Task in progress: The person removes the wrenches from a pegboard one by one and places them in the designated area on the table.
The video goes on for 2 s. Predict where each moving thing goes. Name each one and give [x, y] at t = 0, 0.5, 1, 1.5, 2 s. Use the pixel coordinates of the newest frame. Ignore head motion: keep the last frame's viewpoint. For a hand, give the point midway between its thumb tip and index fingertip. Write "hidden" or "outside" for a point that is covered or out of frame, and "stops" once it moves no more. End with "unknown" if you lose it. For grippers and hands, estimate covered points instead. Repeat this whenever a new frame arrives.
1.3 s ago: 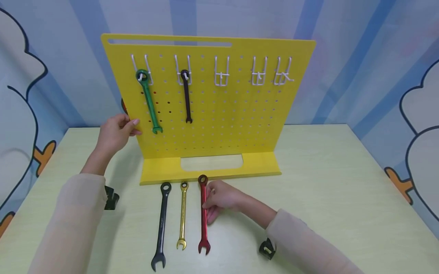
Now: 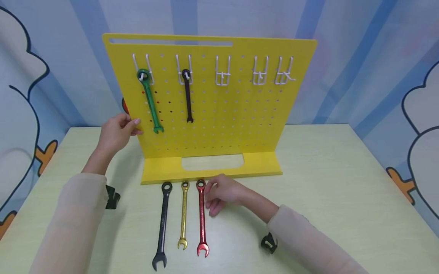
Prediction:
right hand: [206, 193] [207, 175] [204, 152] [199, 130] [196, 113]

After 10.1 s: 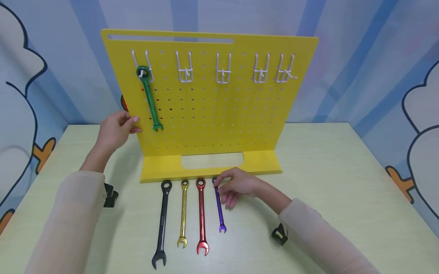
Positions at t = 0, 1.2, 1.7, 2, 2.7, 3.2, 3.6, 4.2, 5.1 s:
right hand: [216, 186] [218, 180] [216, 175] [215, 170] [209, 151] [201, 145] [192, 138] [183, 131] [164, 116]

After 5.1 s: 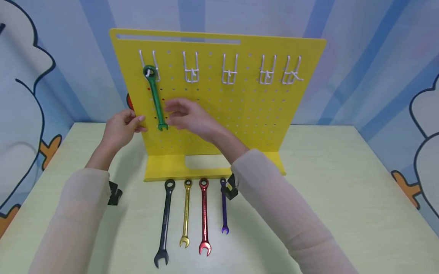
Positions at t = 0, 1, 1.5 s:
right hand: [169, 115] [162, 106] [160, 107]

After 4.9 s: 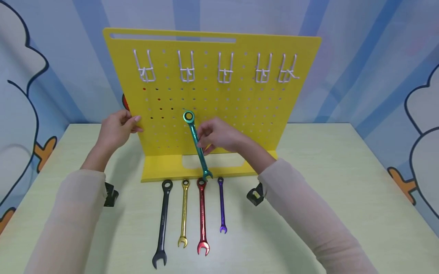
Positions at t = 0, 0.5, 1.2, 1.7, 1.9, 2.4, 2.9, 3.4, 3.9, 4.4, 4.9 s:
green wrench: [198, 145] [215, 155] [235, 168] [242, 176] [243, 180] [243, 190] [243, 198] [243, 207] [244, 210] stops
right hand: [199, 143] [214, 151] [233, 161] [239, 167] [241, 171] [242, 180] [242, 187] [241, 194] [242, 198] [243, 196] [251, 185]

